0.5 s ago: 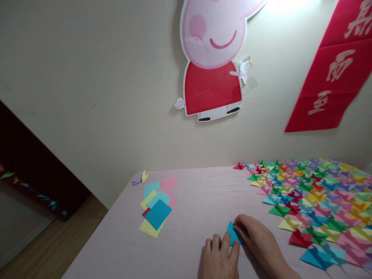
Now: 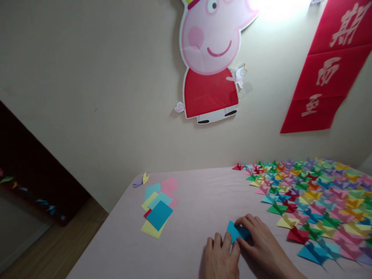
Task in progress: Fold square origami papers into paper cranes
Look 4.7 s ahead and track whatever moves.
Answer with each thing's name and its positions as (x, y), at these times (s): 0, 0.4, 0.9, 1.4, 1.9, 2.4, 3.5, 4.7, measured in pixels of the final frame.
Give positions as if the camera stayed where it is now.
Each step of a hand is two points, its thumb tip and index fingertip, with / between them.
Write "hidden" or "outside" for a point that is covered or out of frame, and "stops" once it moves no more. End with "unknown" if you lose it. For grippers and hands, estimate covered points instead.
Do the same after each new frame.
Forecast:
blue origami paper: (237, 232) (238, 233) (236, 235) (234, 242) (238, 246) (232, 237) (229, 235) (233, 234)
left hand: (235, 256)/(237, 244) (233, 257)/(232, 246) (219, 259)/(217, 247) (225, 259)/(224, 225) (246, 277)/(231, 239) (237, 268)/(222, 234) (240, 270)/(228, 240) (240, 270)/(231, 242)
right hand: (241, 237)/(237, 231) (253, 241)/(240, 224) (254, 233)/(242, 222) (246, 243)/(237, 238) (243, 236)/(239, 242) (237, 237)/(240, 244) (233, 225)/(232, 230) (239, 239)/(231, 230)

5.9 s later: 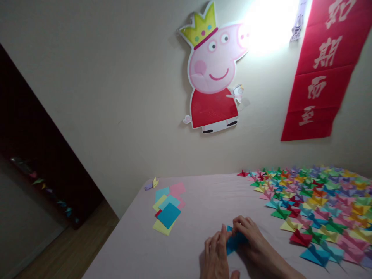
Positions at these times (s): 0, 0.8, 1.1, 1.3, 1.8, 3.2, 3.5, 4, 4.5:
blue origami paper: (234, 240) (237, 240) (236, 240) (237, 240) (237, 240) (237, 241) (237, 242) (235, 251) (236, 253)
left hand: (233, 269)/(221, 227) (248, 275)/(232, 237) (247, 277)/(231, 244) (245, 269)/(237, 248) outside/(238, 252) outside/(234, 252) outside/(228, 251) (228, 268)/(223, 227) (233, 274)/(226, 234)
right hand: (246, 246)/(231, 236) (239, 232)/(245, 240) (240, 234)/(244, 238) (238, 235)/(241, 238) (236, 236)/(241, 240) (247, 246)/(234, 226) (251, 241)/(238, 221) (243, 242)/(234, 243) (231, 235)/(234, 245)

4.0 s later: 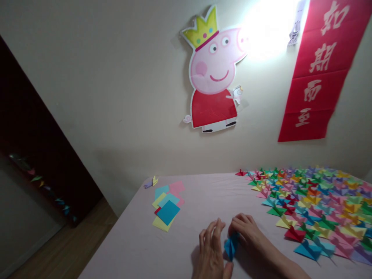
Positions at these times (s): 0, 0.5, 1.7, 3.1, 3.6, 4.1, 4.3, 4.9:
blue origami paper: (231, 246) (233, 247) (233, 236) (234, 235) (234, 236) (231, 237) (226, 226) (217, 218)
left hand: (224, 262)/(220, 223) (229, 267)/(223, 229) (231, 258)/(233, 244) outside/(236, 246) outside/(229, 248) (235, 272)/(224, 237) (226, 249)/(213, 209) (212, 209)/(207, 202)
right hand: (239, 237)/(231, 238) (228, 231)/(231, 240) (234, 227)/(237, 231) (234, 232)/(232, 230) (247, 241)/(233, 226) (241, 237)/(233, 224) (230, 225)/(230, 225) (225, 219)/(222, 213)

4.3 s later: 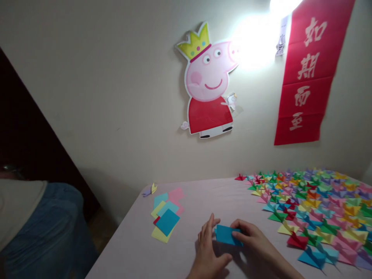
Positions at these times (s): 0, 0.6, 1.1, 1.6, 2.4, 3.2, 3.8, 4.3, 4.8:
blue origami paper: (228, 236) (218, 227) (220, 228) stops
left hand: (229, 260)/(213, 217) (213, 218)/(208, 210) (222, 230)/(211, 210) (222, 230)/(215, 213) (218, 228)/(218, 217) (219, 226)/(219, 230) stops
right hand: (232, 235)/(232, 234) (226, 227)/(223, 221) (227, 224)/(225, 224) (225, 228)/(225, 232) (224, 232)/(225, 236) (225, 229)/(226, 228) (226, 227)/(228, 232) stops

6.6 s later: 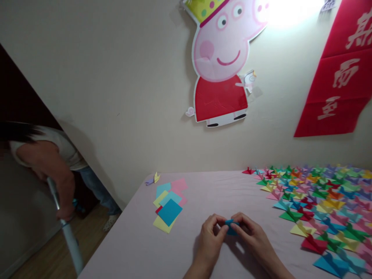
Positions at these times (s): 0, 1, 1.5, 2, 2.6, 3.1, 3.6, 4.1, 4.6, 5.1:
blue origami paper: (230, 227) (226, 226) (231, 222) (229, 218) (230, 221) (232, 221) (229, 222) (228, 222) (228, 221) (226, 225)
right hand: (231, 223)/(233, 230) (232, 222)/(232, 227) (234, 219)/(236, 224) (231, 223)/(229, 223) (232, 223)/(230, 227) (232, 225)/(230, 214) (233, 226)/(232, 223) (233, 225)/(231, 226) (231, 227)/(228, 228) (229, 228)/(228, 230)

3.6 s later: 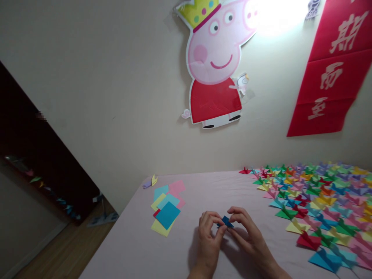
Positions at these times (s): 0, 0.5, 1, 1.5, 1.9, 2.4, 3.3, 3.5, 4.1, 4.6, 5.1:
blue origami paper: (226, 222) (226, 222) (225, 222) (224, 225) (225, 225) (225, 225) (224, 228) (225, 227) (229, 226) (223, 226) (227, 233)
left hand: (223, 224)/(224, 227) (222, 222)/(224, 223) (222, 226)/(225, 227) (222, 229)/(223, 231) (227, 232)/(225, 227) (223, 231)/(224, 224) (226, 229)/(225, 234) (226, 228)/(224, 234) (228, 226)/(224, 232) (220, 215)/(219, 222) (223, 235)/(231, 232)
right hand: (230, 226)/(230, 223) (230, 225)/(229, 227) (229, 227)/(226, 228) (227, 229)/(226, 230) (228, 227)/(229, 229) (228, 226)/(228, 228) (227, 226)/(228, 230) (227, 226)/(229, 230) (230, 221)/(232, 228) (226, 228)/(231, 236) (233, 228)/(234, 233)

